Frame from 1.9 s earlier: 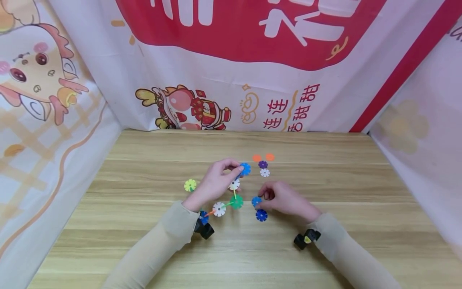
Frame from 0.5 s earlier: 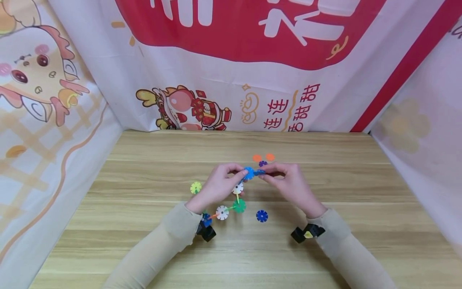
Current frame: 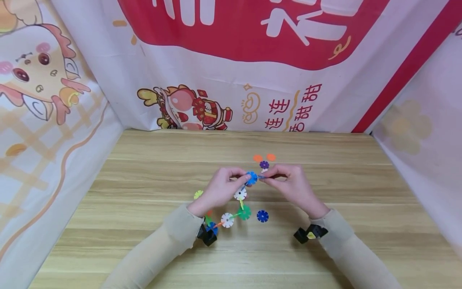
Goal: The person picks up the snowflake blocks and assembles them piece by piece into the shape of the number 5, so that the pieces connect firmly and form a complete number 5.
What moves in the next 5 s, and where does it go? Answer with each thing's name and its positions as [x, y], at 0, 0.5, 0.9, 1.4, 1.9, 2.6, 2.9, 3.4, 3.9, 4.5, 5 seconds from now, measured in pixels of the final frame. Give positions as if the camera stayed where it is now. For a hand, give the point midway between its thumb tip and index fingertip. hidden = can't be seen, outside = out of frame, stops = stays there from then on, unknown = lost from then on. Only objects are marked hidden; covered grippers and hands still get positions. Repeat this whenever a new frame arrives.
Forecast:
multicolored snowflake block chain: [245, 213] [243, 208] [241, 207] [243, 207] [243, 207] [242, 209] [241, 210] [241, 211] [243, 211] [243, 209] [266, 206]
dark blue snowflake block: [263, 216] [263, 216] [262, 216] [262, 214] [263, 215] [265, 185] [266, 175] [266, 170] [263, 171] [262, 170] [263, 164]
right hand: [258, 178] [258, 176] [257, 207] [257, 213] [258, 213] [262, 182] [264, 171] [264, 166] [261, 167] [260, 166] [262, 158]

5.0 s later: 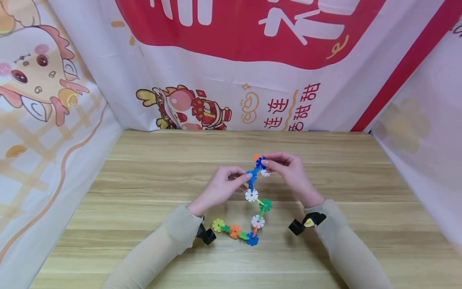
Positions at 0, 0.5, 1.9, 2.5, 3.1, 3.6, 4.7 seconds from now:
multicolored snowflake block chain: [265, 206] [262, 207] [259, 207] stops
light blue snowflake block: [256, 170] [247, 174] [243, 176] stops
dark blue snowflake block: [261, 163] [252, 166] [248, 166] stops
white snowflake block: [265, 173] [265, 173] [261, 164] [258, 167] stops
left hand: [247, 176] [246, 166] stops
right hand: [261, 158] [255, 161] [260, 164] [257, 168] [261, 160] [262, 162] [265, 159]

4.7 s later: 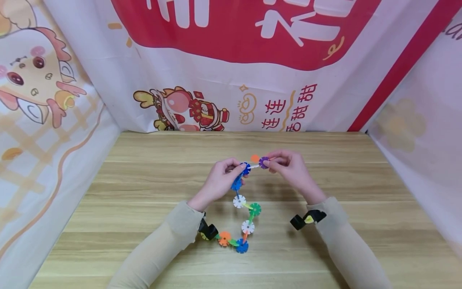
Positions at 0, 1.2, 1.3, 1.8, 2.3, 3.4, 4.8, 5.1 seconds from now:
multicolored snowflake block chain: [254, 210] [252, 213] [251, 213] [250, 214] [252, 211] [246, 212] [247, 210] [246, 203]
dark blue snowflake block: [245, 169] [243, 173] [243, 173] [244, 173] [245, 170] [241, 169] [238, 168] [227, 163]
white snowflake block: [255, 166] [252, 171] [252, 171] [253, 170] [253, 167] [249, 168] [248, 168] [238, 159]
purple snowflake block: [264, 162] [261, 170] [261, 170] [261, 170] [263, 166] [258, 167] [256, 165] [246, 156]
left hand: [242, 167] [242, 171] [242, 171] [243, 171] [242, 167] [238, 165] [245, 169] [237, 159]
right hand: [263, 159] [259, 167] [259, 167] [259, 167] [261, 164] [257, 164] [259, 157] [267, 150]

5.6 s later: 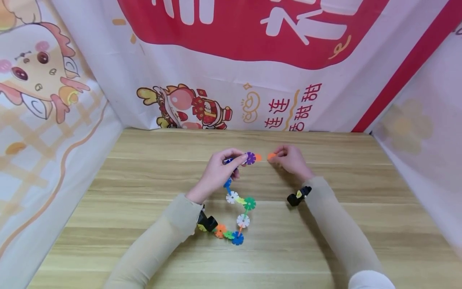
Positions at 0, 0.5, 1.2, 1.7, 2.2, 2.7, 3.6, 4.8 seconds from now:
multicolored snowflake block chain: [250, 204] [250, 206] [262, 216] [262, 211] [259, 207] [257, 207] [260, 208] [267, 204]
dark blue snowflake block: [228, 162] [230, 163] [238, 178] [238, 176] [233, 175] [232, 175] [233, 177] [237, 173]
white snowflake block: [243, 160] [242, 161] [244, 169] [244, 167] [239, 166] [237, 166] [238, 168] [242, 164]
orange snowflake block: [272, 157] [263, 160] [259, 164] [258, 162] [253, 161] [250, 161] [254, 162] [255, 158]
right hand: [268, 156] [261, 162] [259, 165] [257, 159] [254, 157] [256, 156] [264, 158] [264, 158]

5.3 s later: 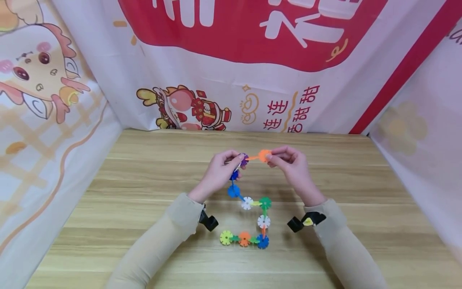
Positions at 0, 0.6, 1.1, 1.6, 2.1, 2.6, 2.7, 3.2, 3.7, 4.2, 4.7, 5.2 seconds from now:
multicolored snowflake block chain: [265, 204] [265, 205] [264, 201] [260, 195] [260, 195] [261, 193] [261, 193] [256, 189] [262, 177] [259, 175] [249, 172] [245, 172]
light blue snowflake block: [234, 183] [234, 185] [233, 181] [231, 176] [231, 177] [229, 177] [229, 177] [232, 178] [236, 180] [241, 176] [254, 177] [261, 184]
dark blue snowflake block: [235, 175] [235, 177] [234, 172] [232, 169] [231, 170] [230, 170] [230, 170] [233, 178] [236, 184] [241, 182] [252, 182] [258, 189]
white snowflake block: [238, 167] [239, 169] [238, 164] [235, 161] [234, 162] [233, 163] [233, 164] [236, 174] [239, 188] [243, 191] [248, 191] [252, 194]
purple snowflake block: [244, 161] [245, 162] [244, 158] [240, 155] [239, 155] [236, 158] [237, 160] [240, 174] [244, 191] [247, 198] stops
orange snowflake block: [253, 158] [253, 161] [251, 156] [247, 153] [246, 154] [244, 157] [244, 159] [247, 173] [250, 193] [251, 204] [243, 205] [238, 202]
orange snowflake block: [265, 156] [262, 160] [260, 154] [255, 151] [254, 152] [250, 156] [251, 159] [255, 174] [257, 196] [259, 209] [242, 213] [232, 206]
left hand: [241, 158] [243, 160] [241, 156] [238, 153] [235, 154] [231, 154] [231, 156] [235, 168] [235, 182] [231, 164] [241, 154] [231, 147]
right hand: [265, 154] [263, 158] [264, 157] [249, 229] [249, 233] [253, 224] [255, 219] [262, 183] [268, 147] [269, 147] [256, 150] [249, 156]

